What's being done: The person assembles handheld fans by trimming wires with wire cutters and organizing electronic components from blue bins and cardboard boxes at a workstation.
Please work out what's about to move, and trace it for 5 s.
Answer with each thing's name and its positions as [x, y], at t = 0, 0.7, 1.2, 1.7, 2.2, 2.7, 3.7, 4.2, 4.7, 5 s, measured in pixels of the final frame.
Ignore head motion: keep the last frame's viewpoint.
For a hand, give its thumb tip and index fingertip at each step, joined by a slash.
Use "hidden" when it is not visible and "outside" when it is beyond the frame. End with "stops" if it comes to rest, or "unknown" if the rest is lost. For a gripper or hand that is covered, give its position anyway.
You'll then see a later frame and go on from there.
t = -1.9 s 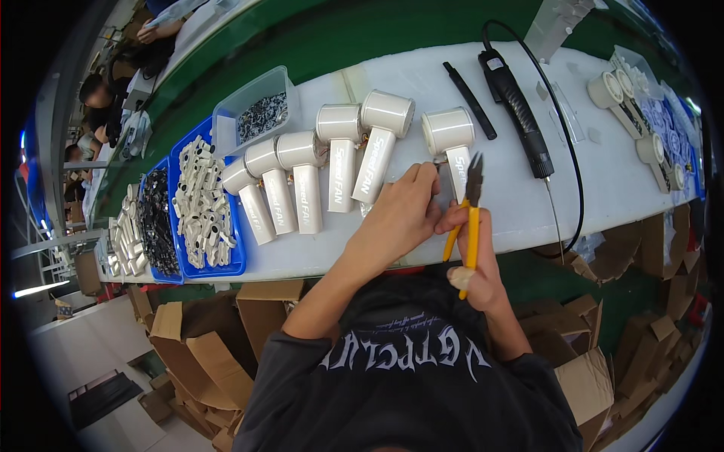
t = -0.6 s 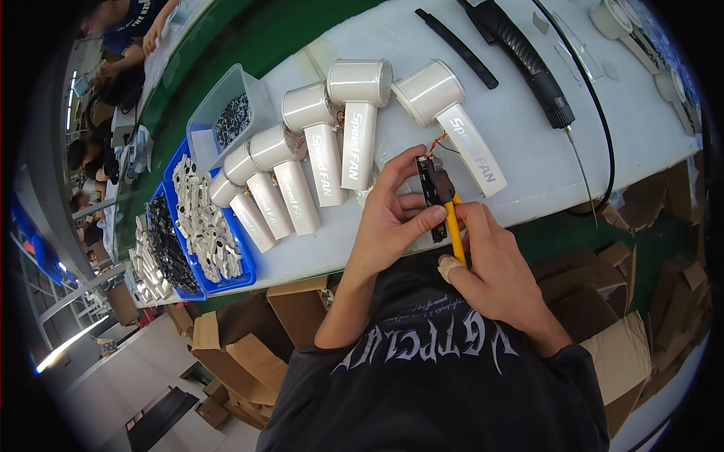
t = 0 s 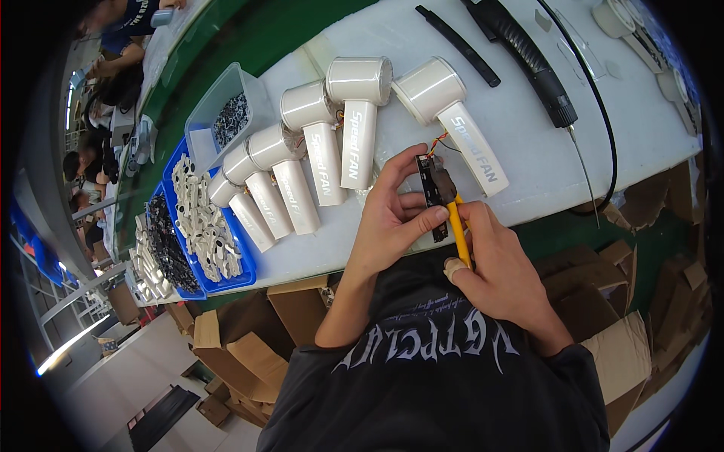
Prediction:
narrow black circuit board: [431, 198] [433, 200] [432, 195] [427, 196] [421, 190] [416, 179] [424, 201] stops
left hand: [446, 218]/[422, 147] [439, 203]/[421, 149] [435, 189]/[423, 146] [436, 187]/[425, 147] [424, 174]/[428, 146] stops
right hand: [457, 263]/[459, 217] [461, 260]/[460, 221] [466, 258]/[458, 222] [468, 261]/[461, 224] [479, 261]/[461, 226] [462, 275]/[463, 226] [451, 270]/[452, 223] [445, 271]/[446, 223] [448, 267]/[450, 229] [461, 261]/[459, 231]

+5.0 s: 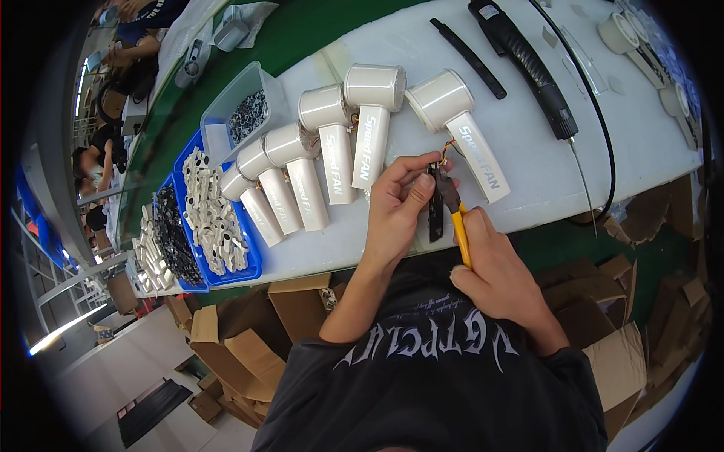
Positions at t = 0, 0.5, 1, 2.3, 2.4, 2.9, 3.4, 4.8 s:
yellow-handled wire cutters: [457, 218] [463, 217] [461, 217] [459, 218] [460, 219] [473, 219] [537, 272] [513, 153]
narrow black circuit board: [436, 203] [437, 200] [440, 201] [436, 203] [436, 204] [434, 201] [288, 228] hidden
left hand: [433, 179]/[437, 156] [436, 175]/[439, 155] [436, 181]/[433, 155] [432, 184]/[430, 158] [434, 183]/[433, 158] [431, 173]/[437, 157] [285, 234]/[288, 212] [212, 272]/[204, 281]
right hand: [463, 262]/[462, 234] [468, 275]/[461, 243] [466, 273]/[465, 238] [465, 264]/[465, 231] [464, 262]/[467, 229] [480, 268]/[469, 238] [560, 300]/[532, 256] [426, 208]/[414, 177]

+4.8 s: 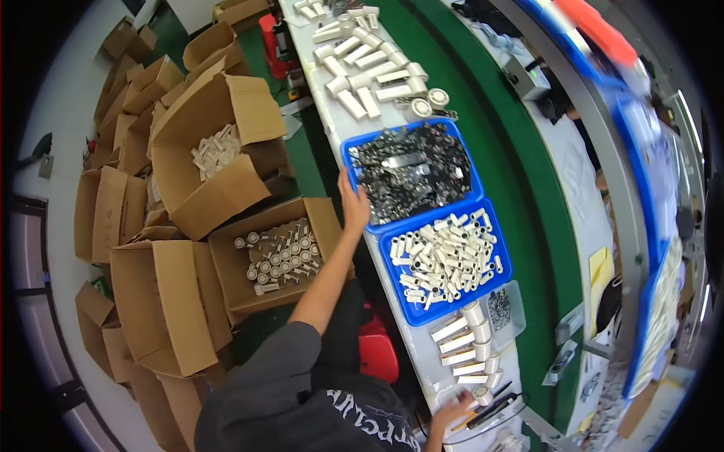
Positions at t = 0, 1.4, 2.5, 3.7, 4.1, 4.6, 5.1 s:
large cardboard box of white plastic parts: [215, 153] [215, 153] [225, 148] [223, 147] [217, 129] [216, 123] [231, 66]
left hand: [361, 190]/[348, 171] [350, 263]/[342, 256] [260, 180]/[267, 153] [252, 166]/[255, 158] [242, 158]/[250, 156] [241, 152]/[247, 153] [232, 62]/[235, 55]
right hand: [448, 398]/[458, 390] [400, 348]/[410, 333] [413, 349]/[427, 332] [371, 272]/[375, 270] [381, 245]/[374, 241] [379, 244]/[380, 242] [363, 237]/[369, 236]

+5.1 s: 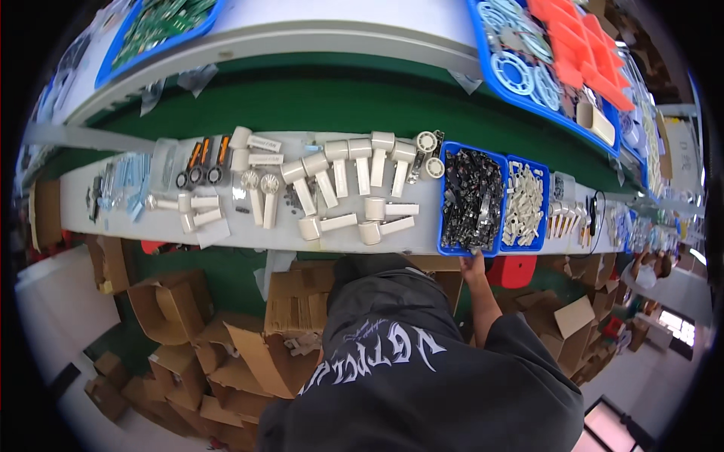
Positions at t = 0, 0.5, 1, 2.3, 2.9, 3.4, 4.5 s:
blue tray of black circuit boards: [472, 200] [474, 210] [485, 220] [124, 231] [87, 230] [76, 261] [68, 265]
large cardboard box of white plastic parts: [288, 337] [274, 327] [269, 333] [241, 389] [232, 402] hidden hidden
left hand: [310, 344]/[299, 339] [306, 343]/[298, 337] [300, 307]/[302, 306] [233, 348]/[240, 349] [212, 353]/[221, 355] [186, 340]/[193, 341] [134, 290]/[137, 290]
right hand: [471, 250]/[469, 244] [457, 264]/[456, 246] [484, 282]/[481, 266] [175, 211]/[174, 201] [105, 220]/[107, 216] [84, 240]/[86, 239] [66, 239]/[69, 244]

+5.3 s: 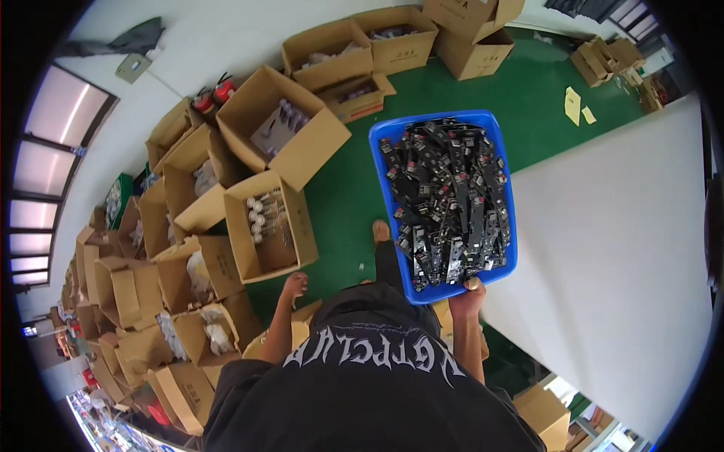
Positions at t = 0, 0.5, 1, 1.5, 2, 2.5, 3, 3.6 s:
blue tray of black circuit boards: [445, 203] [471, 64] [547, 46] [605, 75] [642, 122] [663, 170] [673, 216] [670, 245]
left hand: [305, 272]/[306, 273] [431, 33]/[445, 40] [527, 21]/[532, 29] [590, 51]/[594, 60] [627, 92]/[625, 101] [609, 98]/[607, 99] [639, 137]/[637, 137] [661, 156]/[660, 158]
right hand: [468, 287]/[470, 253] [496, 113]/[490, 99] [538, 68]/[539, 70] [594, 81]/[596, 85] [633, 116]/[634, 120] [655, 160]/[655, 166] [664, 200]/[665, 203] [666, 230]/[666, 234]

